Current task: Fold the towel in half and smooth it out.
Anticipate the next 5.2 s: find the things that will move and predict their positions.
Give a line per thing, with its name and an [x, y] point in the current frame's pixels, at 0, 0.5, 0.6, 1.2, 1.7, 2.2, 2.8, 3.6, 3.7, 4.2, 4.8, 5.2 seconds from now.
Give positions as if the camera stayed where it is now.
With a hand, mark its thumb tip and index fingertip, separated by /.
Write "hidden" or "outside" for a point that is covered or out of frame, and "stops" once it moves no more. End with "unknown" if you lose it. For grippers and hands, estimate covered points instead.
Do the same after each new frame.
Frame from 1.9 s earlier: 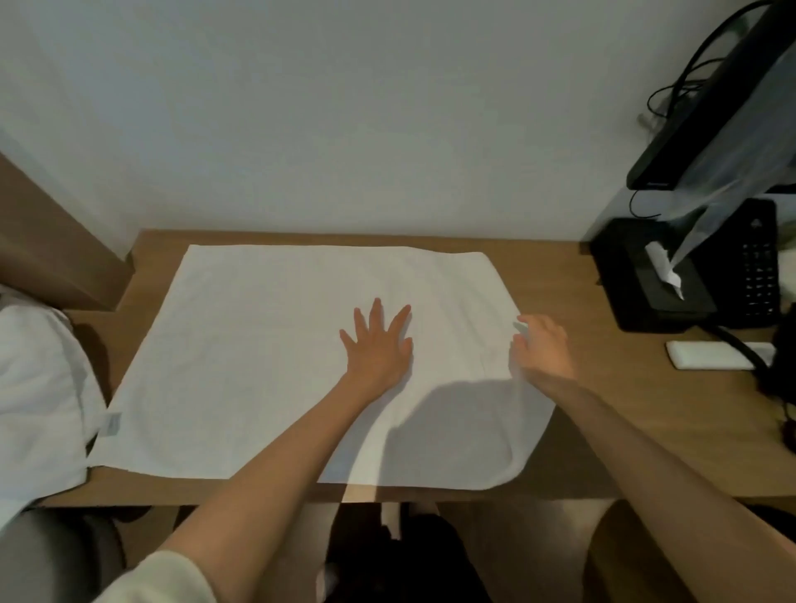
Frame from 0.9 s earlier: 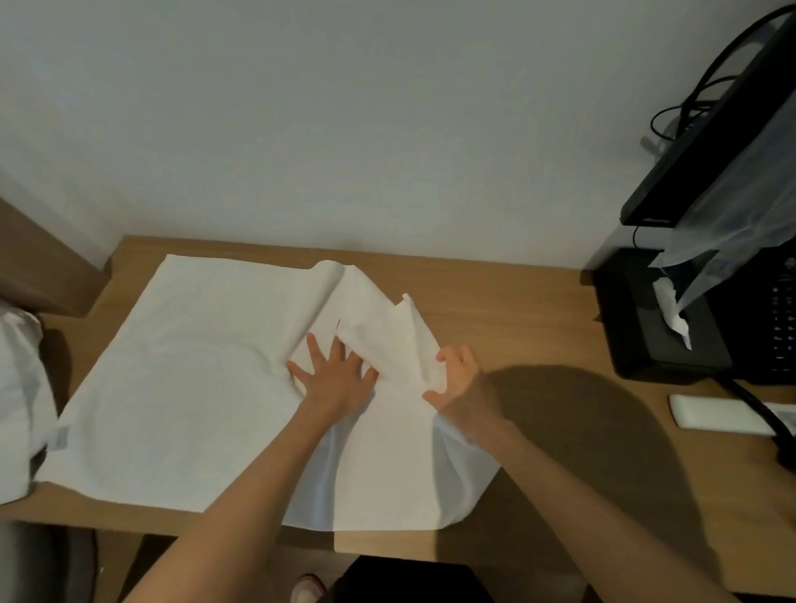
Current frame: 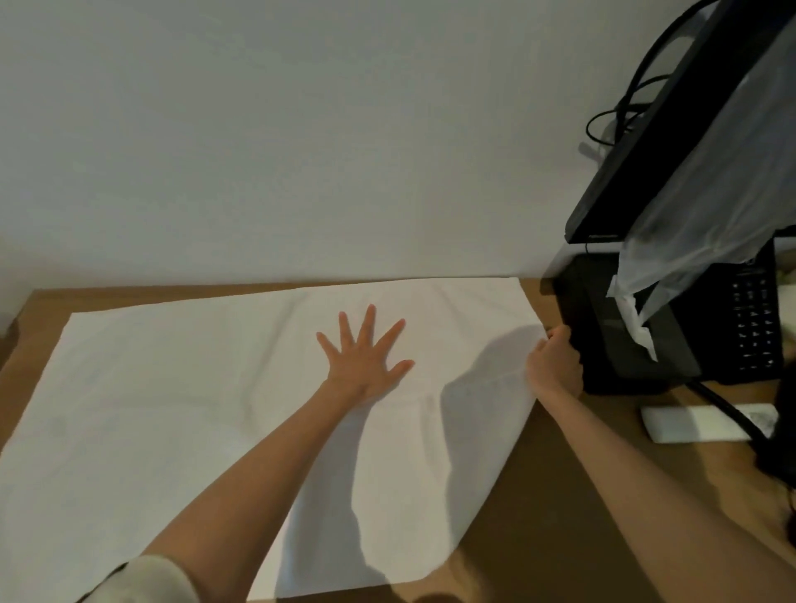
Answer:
white hand towel: [267, 429] [268, 434] [265, 433] [275, 454] [309, 433] stops
left hand: [409, 357]/[398, 318] [391, 402]/[395, 362] [390, 417]/[384, 375] [415, 511]/[398, 436] [364, 383]/[359, 345] [367, 349]/[348, 315] [284, 336]/[267, 304] [161, 339]/[149, 312] [151, 336]/[137, 310] [140, 328]/[104, 310] [92, 340]/[76, 304] [16, 477]/[8, 434]
right hand: [546, 341]/[551, 335] [445, 403]/[433, 376] [456, 412]/[439, 393] [583, 538]/[568, 532] [416, 401]/[425, 360] [438, 330]/[459, 300] [344, 333]/[348, 297] [308, 338]/[318, 307] [308, 338]/[317, 307] [209, 359]/[225, 320] [190, 370]/[200, 332] [143, 485]/[142, 442]

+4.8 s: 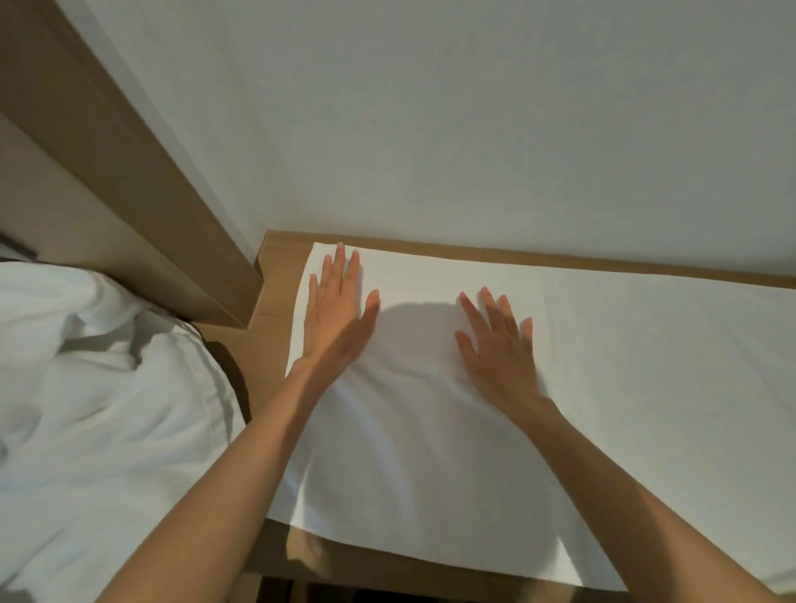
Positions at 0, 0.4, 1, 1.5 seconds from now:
white hand towel: [560, 416] [560, 416] [567, 413] [630, 431]
left hand: [372, 287]/[352, 249] [337, 415]/[319, 372] [315, 493]/[283, 490] [463, 456]/[459, 447]
right hand: [462, 329]/[466, 292] [453, 440]/[440, 397] [472, 496]/[449, 449] [627, 519]/[601, 474]

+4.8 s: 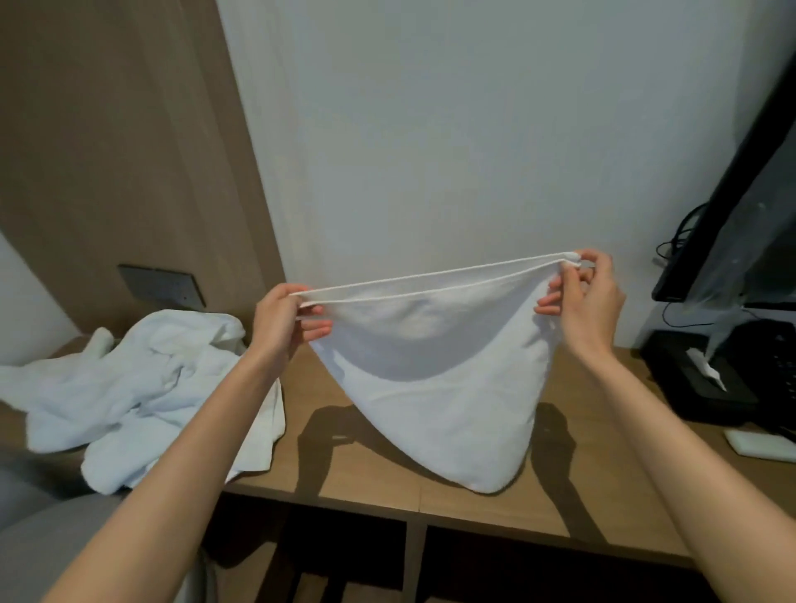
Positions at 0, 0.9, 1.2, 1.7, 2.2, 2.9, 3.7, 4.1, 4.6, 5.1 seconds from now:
white hand towel: [442, 367] [421, 485] [436, 452] [443, 445] [443, 429] stops
left hand: [296, 309]/[312, 295] [307, 334]/[310, 346] [356, 367]/[356, 374] [378, 355]/[380, 359] [394, 349]/[394, 343] [394, 341]/[391, 342] [423, 367]/[423, 350] [393, 358]/[379, 341] [435, 393]/[423, 373] [393, 410]/[380, 390]
right hand: [570, 262]/[572, 255] [587, 364]/[584, 361] [541, 398]/[536, 403] [520, 369]/[520, 373] [496, 347]/[490, 342] [472, 345]/[475, 347] [445, 373]/[443, 354] [478, 358]/[482, 341] [447, 395]/[449, 367] [489, 415]/[494, 396]

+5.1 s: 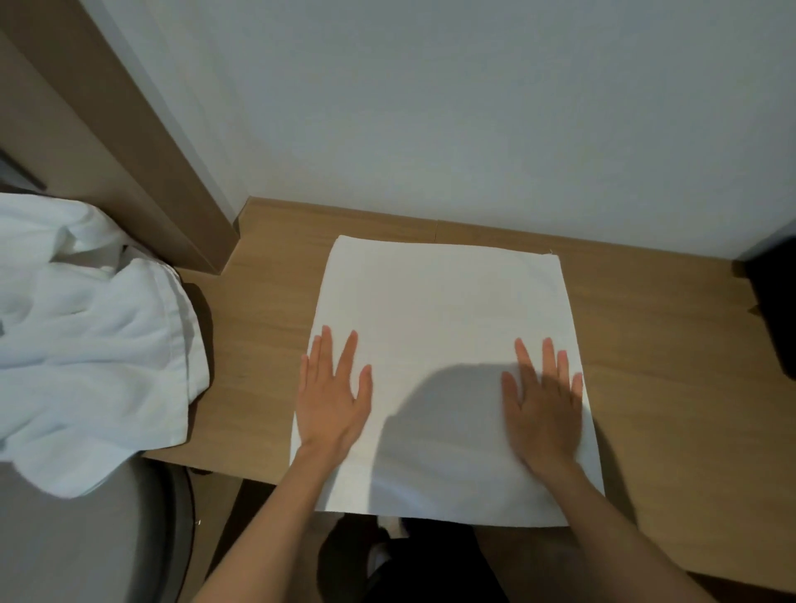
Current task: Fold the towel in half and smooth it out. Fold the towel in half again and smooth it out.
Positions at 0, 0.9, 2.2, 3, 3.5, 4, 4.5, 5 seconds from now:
white hand towel: [445, 373] [448, 344] [451, 374] [444, 391] [452, 351] [452, 345] stops
left hand: [364, 364]/[349, 329] [411, 386]/[398, 345] [330, 515]/[347, 448] [268, 432]/[279, 427] [307, 275]/[314, 280] [355, 251]/[349, 268] [350, 270]/[343, 275] [322, 324]/[317, 337]
right hand: [509, 372]/[520, 340] [448, 396]/[465, 359] [533, 515]/[502, 457] [605, 494]/[588, 482] [610, 327]/[608, 333] [572, 291]/[574, 300] [566, 308]/[584, 299] [574, 363]/[576, 367]

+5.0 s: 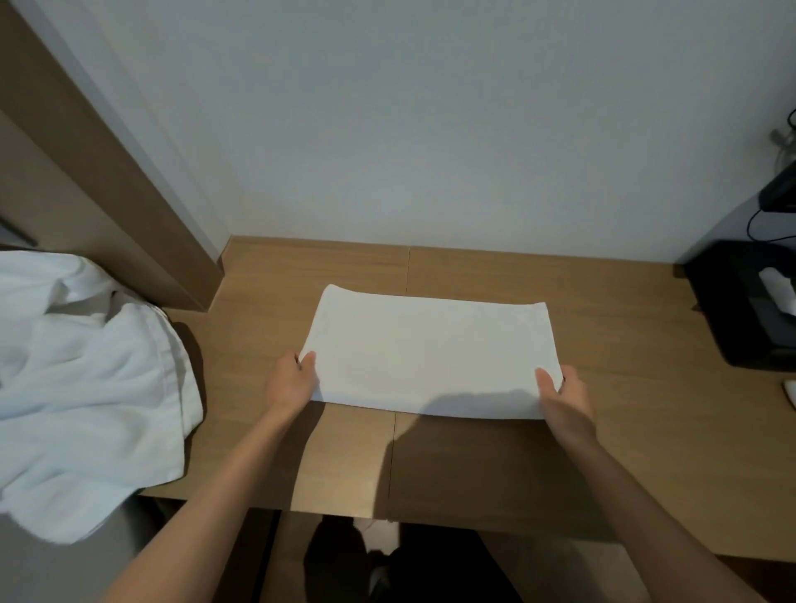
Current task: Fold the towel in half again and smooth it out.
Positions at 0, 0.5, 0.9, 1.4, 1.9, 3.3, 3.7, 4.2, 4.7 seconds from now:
white hand towel: [432, 354] [428, 366] [428, 376] [431, 378] [431, 378] [393, 407] [311, 454] outside outside
left hand: [308, 351]/[304, 364] [300, 363]/[303, 378] [300, 383]/[292, 374] [429, 357]/[426, 326] [355, 352]/[328, 321] [250, 371]/[242, 373] [114, 477]/[111, 484] outside outside
right hand: [540, 368]/[544, 371] [546, 386]/[546, 391] [555, 394]/[558, 365] [429, 367]/[440, 331] [493, 363]/[509, 331] [523, 359]/[528, 325] [435, 355]/[434, 316] [281, 420]/[265, 380] outside

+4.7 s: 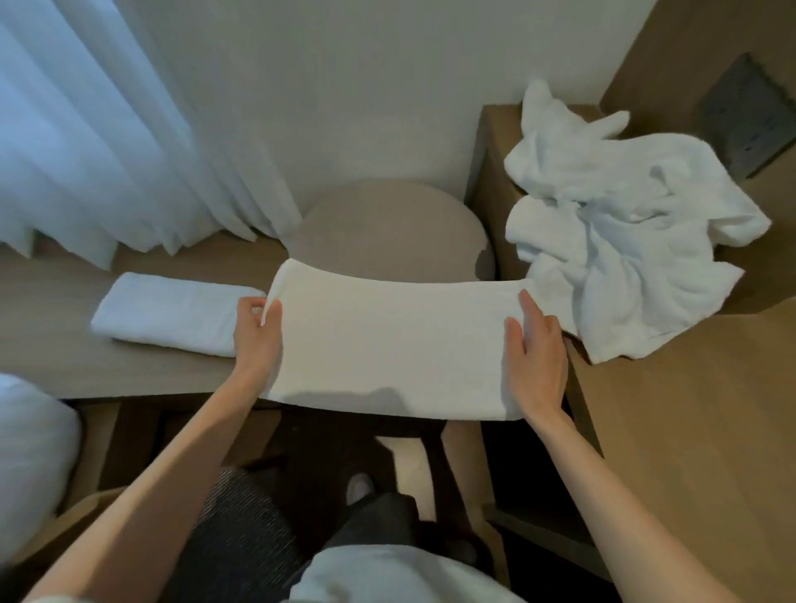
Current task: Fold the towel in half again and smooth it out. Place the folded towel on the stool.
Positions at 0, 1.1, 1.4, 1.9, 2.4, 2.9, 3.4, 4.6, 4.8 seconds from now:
white hand towel: [396, 346] [187, 268] [163, 280] [169, 303] [171, 309] [161, 287] [167, 289] [155, 278] [155, 278]
left hand: [274, 301]/[268, 304] [75, 258]/[76, 265] [66, 266]/[67, 272] [98, 282]/[99, 286] [103, 290]/[104, 295] [88, 281]/[91, 286] [106, 293]/[97, 282] [320, 223]/[331, 203] [404, 222]/[417, 197]
right hand: [514, 318]/[527, 290] [256, 227]/[261, 218] [228, 252]/[233, 246] [223, 294]/[227, 289] [230, 303]/[235, 296] [223, 268]/[223, 265] [230, 282]/[232, 275] [366, 225]/[369, 212] [454, 245]/[457, 229]

